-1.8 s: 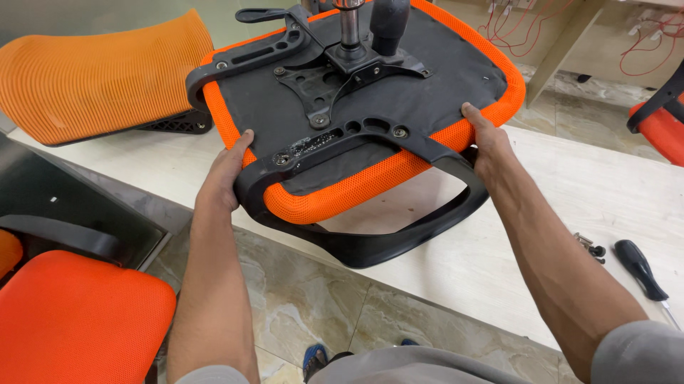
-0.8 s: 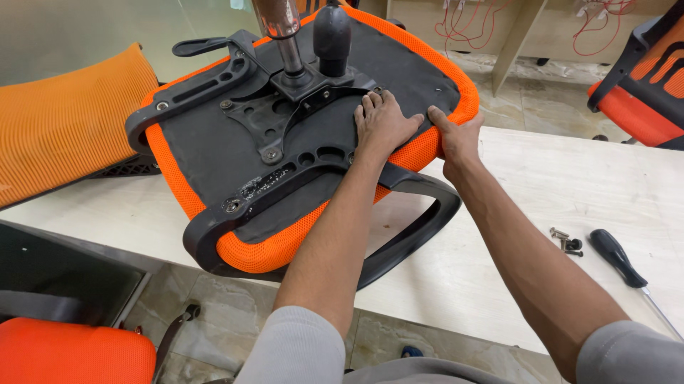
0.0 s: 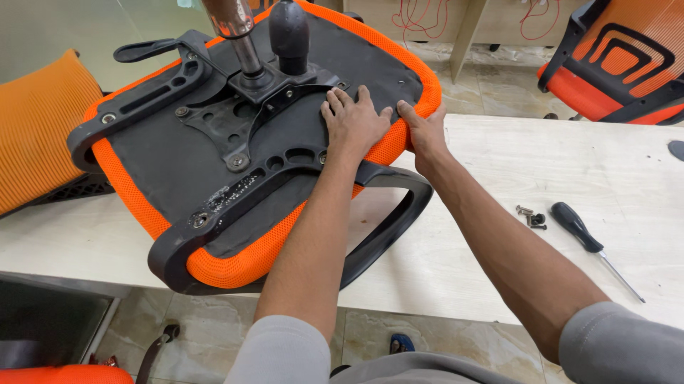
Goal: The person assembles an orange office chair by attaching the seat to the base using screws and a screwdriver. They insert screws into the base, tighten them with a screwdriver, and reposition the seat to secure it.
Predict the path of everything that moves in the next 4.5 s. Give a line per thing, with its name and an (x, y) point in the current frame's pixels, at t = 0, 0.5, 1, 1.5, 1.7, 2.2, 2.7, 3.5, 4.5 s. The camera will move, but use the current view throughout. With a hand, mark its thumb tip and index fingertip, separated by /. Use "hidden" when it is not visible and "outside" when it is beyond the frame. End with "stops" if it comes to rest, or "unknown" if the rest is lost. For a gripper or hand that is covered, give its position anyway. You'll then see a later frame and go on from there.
short dark screw: hidden (543, 237) (543, 237) (543, 237) (543, 237) (562, 239) (494, 150) (360, 55) (339, 66)
left hand: (390, 111)/(359, 86) (371, 102)/(358, 100) (491, 228)/(483, 214) (473, 236)/(465, 233) (471, 228)/(464, 229) (487, 232)/(472, 235) (474, 158)/(469, 151) (343, 69)/(338, 63) (334, 74)/(335, 71)
right hand: (401, 105)/(427, 96) (432, 157)/(428, 150) (472, 230)/(464, 230) (557, 215)/(565, 210) (556, 218)/(563, 216) (533, 241)/(535, 234) (489, 152)/(481, 140) (358, 59)/(356, 52) (345, 72)/(343, 66)

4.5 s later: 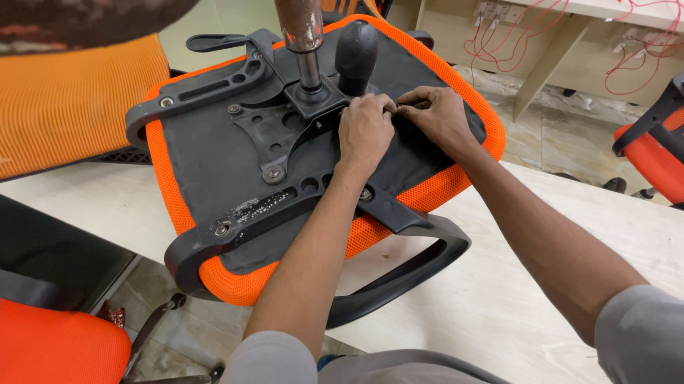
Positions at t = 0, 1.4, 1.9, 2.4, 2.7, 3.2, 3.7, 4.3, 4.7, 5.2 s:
left hand: (391, 112)/(392, 109) (386, 102)/(385, 98) (384, 102)/(384, 97) (386, 101)/(386, 98) (385, 102)/(385, 97) (385, 103)/(385, 98) (384, 103)/(384, 98) (384, 103)/(384, 98) stops

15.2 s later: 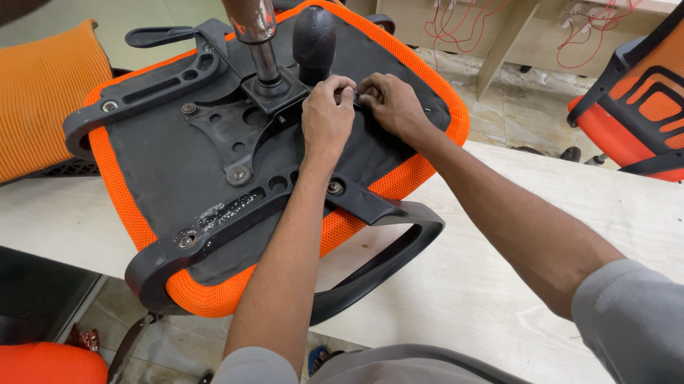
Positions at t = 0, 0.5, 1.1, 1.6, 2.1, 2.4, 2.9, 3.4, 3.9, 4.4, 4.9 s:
black-handled screwdriver: hidden hidden hidden hidden hidden hidden hidden (618, 304) (618, 304) (614, 305) (602, 184)
left hand: (350, 87)/(351, 84) (350, 87)/(351, 85) (350, 87)/(351, 85) (349, 88)/(351, 86) (349, 88)/(350, 86) (348, 88)/(348, 86) (346, 89)/(347, 85) (424, 105)/(433, 100) (546, 261)/(549, 257) (558, 266)/(557, 265) (551, 184)/(544, 182)
right hand: (361, 99)/(368, 95) (364, 99)/(366, 96) (365, 99)/(364, 95) (362, 101)/(371, 97) (367, 101)/(368, 97) (362, 102)/(364, 97) (363, 98)/(367, 94) (408, 134)/(413, 118) (573, 266)/(583, 254) (595, 305)/(617, 306) (577, 189)/(590, 183)

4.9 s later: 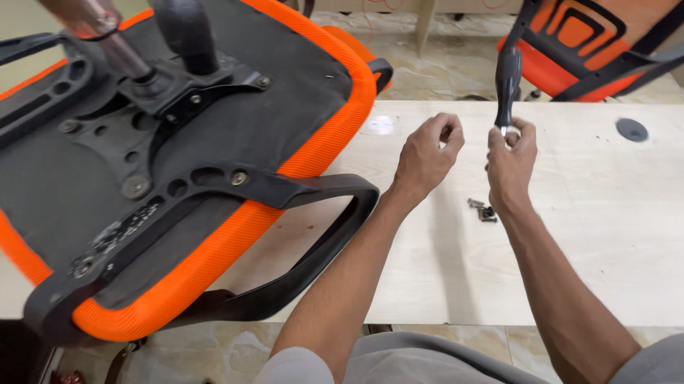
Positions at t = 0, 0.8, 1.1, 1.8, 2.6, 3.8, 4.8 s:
black-handled screwdriver: (503, 123) (257, 20) outside outside outside outside outside
left hand: (460, 132)/(455, 131) (249, 100)/(241, 107) (234, 80)/(230, 74) (241, 72)/(247, 68) (257, 55)/(257, 61) stops
right hand: (492, 132)/(503, 124) (281, 22)/(271, 26) (266, 3)/(259, 9) (246, 3)/(239, 10) outside outside outside

